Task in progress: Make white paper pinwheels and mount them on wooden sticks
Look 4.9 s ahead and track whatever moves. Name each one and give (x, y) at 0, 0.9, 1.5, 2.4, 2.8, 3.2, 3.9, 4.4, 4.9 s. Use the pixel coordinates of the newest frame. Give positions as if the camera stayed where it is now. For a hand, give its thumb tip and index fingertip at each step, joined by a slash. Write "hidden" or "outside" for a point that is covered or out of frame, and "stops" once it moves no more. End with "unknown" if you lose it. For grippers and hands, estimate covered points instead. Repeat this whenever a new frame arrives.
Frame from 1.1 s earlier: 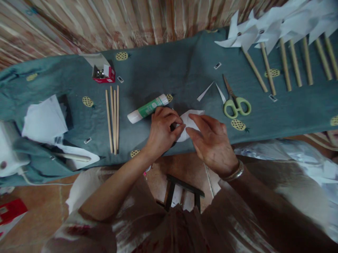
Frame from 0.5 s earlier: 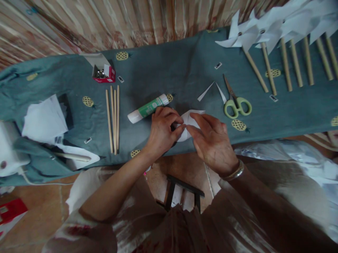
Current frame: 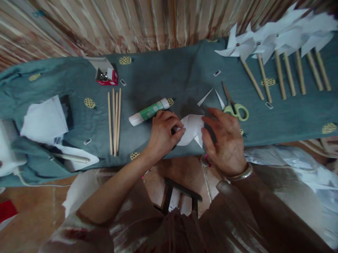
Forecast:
right hand: (202, 130)/(197, 119) (193, 133)/(191, 134) (190, 132)/(189, 135) (190, 130)/(189, 133) (188, 131)/(189, 132) stops

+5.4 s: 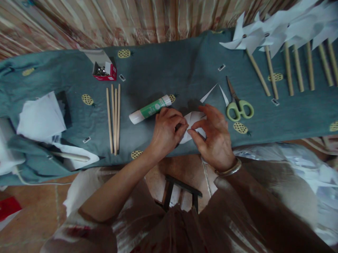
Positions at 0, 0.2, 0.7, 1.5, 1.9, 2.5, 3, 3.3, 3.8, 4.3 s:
left hand: (187, 124)/(185, 128) (188, 124)/(186, 128) (187, 124)/(185, 129) (188, 126)/(186, 126) (188, 126)/(186, 126) (184, 130)/(187, 128) (182, 127)/(183, 129) (183, 126)/(183, 129) (184, 125)/(185, 128) (186, 125)/(186, 128)
right hand: (191, 130)/(191, 130) (191, 129)/(191, 131) (191, 127)/(190, 130) (192, 128)/(191, 121) (189, 126)/(197, 102) (189, 125)/(198, 100) (196, 131)/(200, 120) (199, 133)/(197, 131) (194, 133)/(194, 133) (195, 131)/(195, 134)

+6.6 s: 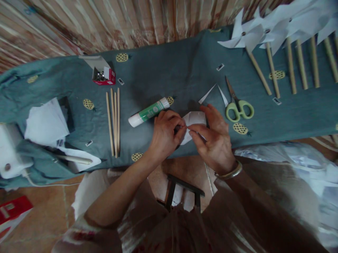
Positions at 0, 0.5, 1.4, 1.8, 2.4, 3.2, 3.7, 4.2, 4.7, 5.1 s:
white paper pinwheel: (190, 124) (190, 123) (192, 125) (191, 126) (190, 125) (190, 125) (191, 126) (194, 127) (197, 125) (199, 124)
left hand: (185, 126)/(184, 129) (188, 133)/(189, 132) (188, 135)/(190, 133) (187, 136)/(191, 133) (187, 136)/(191, 133) (188, 135)/(191, 133) (189, 135)/(189, 133) (189, 140)/(195, 122) (187, 129)/(198, 116) (190, 127)/(200, 115)
right hand: (192, 131)/(187, 130) (198, 134)/(186, 131) (205, 128)/(198, 122) (204, 124)/(201, 124) (196, 130)/(191, 128) (196, 130)/(191, 128) (200, 127)/(195, 123) (210, 120)/(202, 119) (210, 121)/(202, 121) (208, 117)/(208, 111)

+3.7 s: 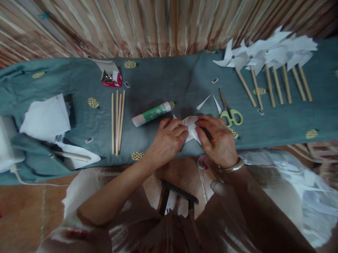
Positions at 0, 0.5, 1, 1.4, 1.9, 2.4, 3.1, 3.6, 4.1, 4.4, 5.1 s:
white paper pinwheel: (190, 129) (192, 129) (195, 128) (197, 127) (204, 140) (205, 147) (195, 134) (189, 128) (185, 128) (185, 128) (183, 127)
left hand: (188, 136)/(188, 135) (188, 141)/(193, 125) (186, 131)/(196, 119) (189, 129)/(198, 118) (193, 145)/(211, 134) (196, 150)/(212, 141) (185, 136)/(189, 111) (193, 134)/(189, 130) (190, 133)/(185, 132) (188, 133)/(185, 131) (182, 132)/(182, 129)
right hand: (198, 129)/(194, 126) (206, 124)/(200, 122) (206, 124)/(199, 124) (205, 120)/(205, 116) (203, 130)/(195, 127) (196, 139)/(191, 129) (200, 129)/(199, 117) (189, 125)/(193, 106) (187, 126)/(193, 105) (186, 127)/(192, 108) (186, 124)/(190, 108)

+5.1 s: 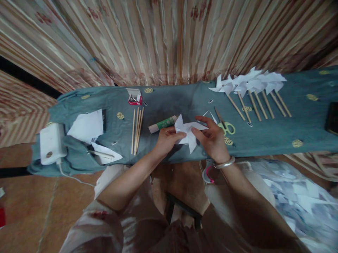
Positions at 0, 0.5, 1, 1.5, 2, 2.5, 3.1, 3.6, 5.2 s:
white paper pinwheel: (187, 132) (186, 129) (182, 125) (182, 127) (182, 127) (181, 126) (172, 120) (141, 102) (114, 94)
left hand: (187, 135)/(187, 134) (186, 132)/(184, 130) (182, 128)/(181, 128) (183, 130)/(181, 129) (183, 130)/(181, 130) (181, 129)/(180, 127) (172, 123)/(171, 122) (145, 104)/(143, 105) (116, 92)/(117, 98)
right hand: (190, 129)/(193, 119) (195, 124)/(195, 117) (186, 127)/(185, 121) (180, 127)/(184, 117) (182, 128)/(185, 119) (181, 128)/(186, 119) (195, 113)/(196, 110) (170, 110)/(170, 111) (119, 89)/(121, 84)

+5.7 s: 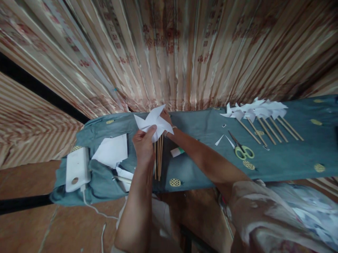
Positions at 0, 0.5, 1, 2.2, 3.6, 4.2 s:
white paper pinwheel: (154, 123) (168, 127) (193, 140) (199, 144) (210, 150) (211, 153)
left hand: (158, 124)/(154, 126) (172, 129)/(167, 130) (196, 142)/(191, 141) (201, 146)/(197, 145) (210, 154)/(209, 153) (213, 157)/(211, 154)
right hand: (152, 119)/(152, 117) (194, 131)/(192, 133) (206, 152)/(201, 152) (205, 156)/(204, 158) (214, 160)/(214, 161) (215, 158)/(214, 160)

